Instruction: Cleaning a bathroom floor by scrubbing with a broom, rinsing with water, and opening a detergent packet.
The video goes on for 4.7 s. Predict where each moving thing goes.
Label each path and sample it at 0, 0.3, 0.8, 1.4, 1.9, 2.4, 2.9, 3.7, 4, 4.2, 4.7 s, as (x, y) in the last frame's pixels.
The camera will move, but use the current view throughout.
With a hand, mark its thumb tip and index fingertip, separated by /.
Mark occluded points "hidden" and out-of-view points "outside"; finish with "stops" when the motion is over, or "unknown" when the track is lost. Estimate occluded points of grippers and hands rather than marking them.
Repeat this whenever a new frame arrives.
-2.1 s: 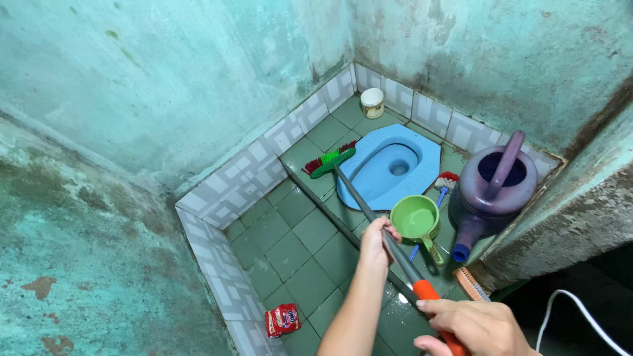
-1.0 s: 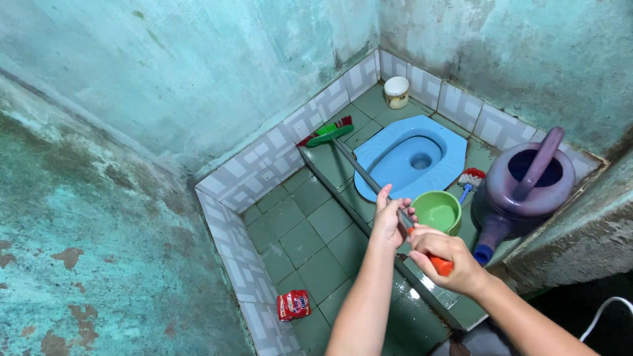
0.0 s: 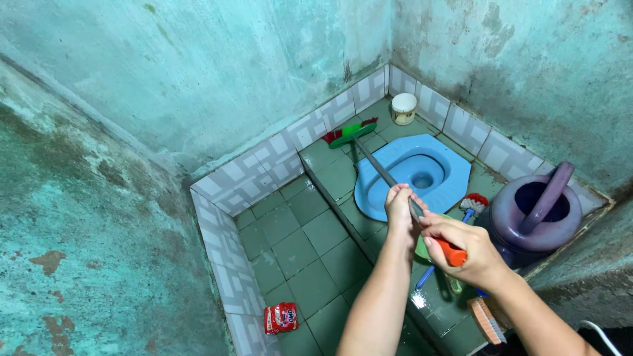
green and red broom with grey handle: (384, 174) (354, 200) (401, 149) (375, 171) (402, 151) (382, 172) (384, 172) (393, 136) (352, 177) (363, 165) (370, 159)
left hand: (412, 190)/(406, 185) (397, 216)/(395, 211) (448, 169)/(445, 162) (418, 188)/(417, 182) (436, 177)/(431, 170) (428, 192)/(428, 187) (432, 203)/(430, 198) (410, 157)/(406, 149) (376, 202)/(370, 202) (397, 189)/(391, 185) (387, 183)/(383, 178)
right hand: (423, 239)/(423, 237) (453, 257)/(440, 251) (496, 207)/(488, 201) (476, 218)/(465, 214) (462, 224)/(456, 214) (482, 238)/(475, 228) (473, 254)/(464, 250) (449, 231)/(444, 225) (434, 294)/(416, 271) (464, 273)/(454, 263) (421, 284)/(411, 273)

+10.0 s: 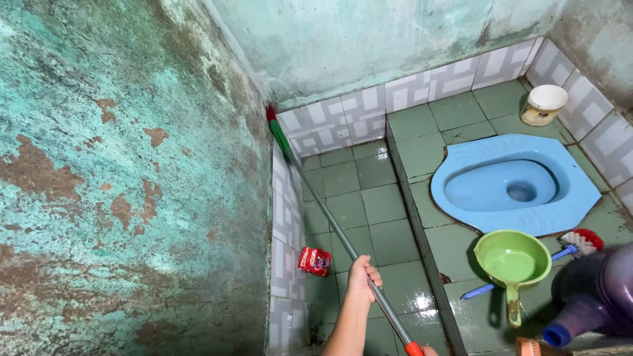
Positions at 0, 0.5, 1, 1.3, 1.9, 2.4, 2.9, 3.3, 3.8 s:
green and red broom with grey handle: (327, 215) (416, 201) (337, 214) (383, 218) (348, 226) (367, 243) stops
green plastic water dipper: (512, 260) (512, 260) (512, 260) (512, 260) (512, 260) (515, 264) (500, 265) (439, 266) (478, 330)
purple watering can: (605, 292) (605, 292) (605, 292) (605, 292) (605, 292) (605, 292) (605, 292) (605, 292) outside
left hand: (373, 255)/(367, 266) (439, 253)/(433, 258) (371, 252)/(364, 262) (401, 250)/(399, 258) (357, 252)/(356, 253) (379, 291)/(373, 282) (386, 307)/(365, 281) (452, 302)/(459, 309) outside

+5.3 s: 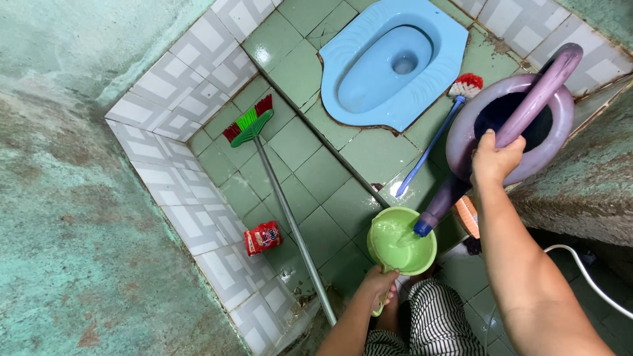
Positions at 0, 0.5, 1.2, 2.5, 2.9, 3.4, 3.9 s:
green plastic water dipper: (402, 242) (406, 245) (405, 253) (406, 252) (408, 248) (394, 236) (369, 219)
purple watering can: (508, 131) (504, 136) (499, 139) (494, 141) (502, 129) (532, 104) (542, 107)
left hand: (399, 271)/(393, 275) (403, 271)/(396, 275) (400, 273)/(388, 277) (400, 276)/(378, 273) (402, 274)/(382, 271) (393, 261)/(389, 271) (361, 248)/(379, 260)
right hand: (492, 130)/(502, 136) (485, 139)/(495, 147) (477, 147)/(488, 153) (471, 150)/(483, 156) (485, 131)/(499, 139) (552, 86)/(585, 87) (428, 206)/(433, 223)

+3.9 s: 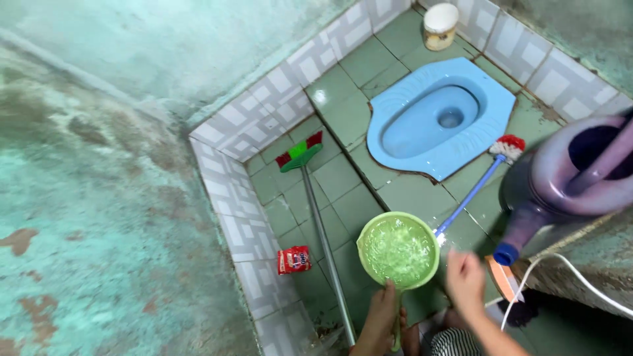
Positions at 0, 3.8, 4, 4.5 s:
green plastic water dipper: (398, 252) (419, 194) (424, 196) (421, 178)
left hand: (387, 278)/(402, 294) (364, 334)/(330, 303) (366, 283)/(362, 271) (411, 241)/(417, 238)
right hand: (456, 250)/(460, 267) (413, 215)/(410, 212) (406, 234)/(400, 227) (479, 181)/(472, 198)

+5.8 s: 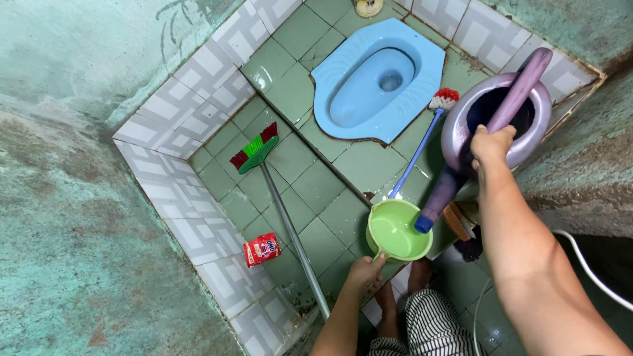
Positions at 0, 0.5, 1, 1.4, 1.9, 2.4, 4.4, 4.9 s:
green plastic water dipper: (400, 231) (400, 240) (393, 245) (393, 247) (395, 244) (395, 246) (366, 209) (351, 185)
purple watering can: (494, 124) (488, 135) (475, 145) (471, 147) (470, 145) (471, 145) (495, 125) (484, 137)
left hand: (384, 252)/(379, 265) (384, 262)/(372, 267) (381, 267)/(370, 271) (381, 270)/(368, 272) (381, 269)/(367, 269) (382, 270)/(366, 270) (359, 244)/(362, 252) (353, 232)/(364, 244)
right hand: (481, 124)/(497, 129) (471, 142)/(490, 144) (452, 155)/(472, 157) (448, 156)/(468, 156) (449, 157)/(469, 157) (448, 158)/(469, 159) (509, 138)/(514, 124) (367, 222)/(366, 248)

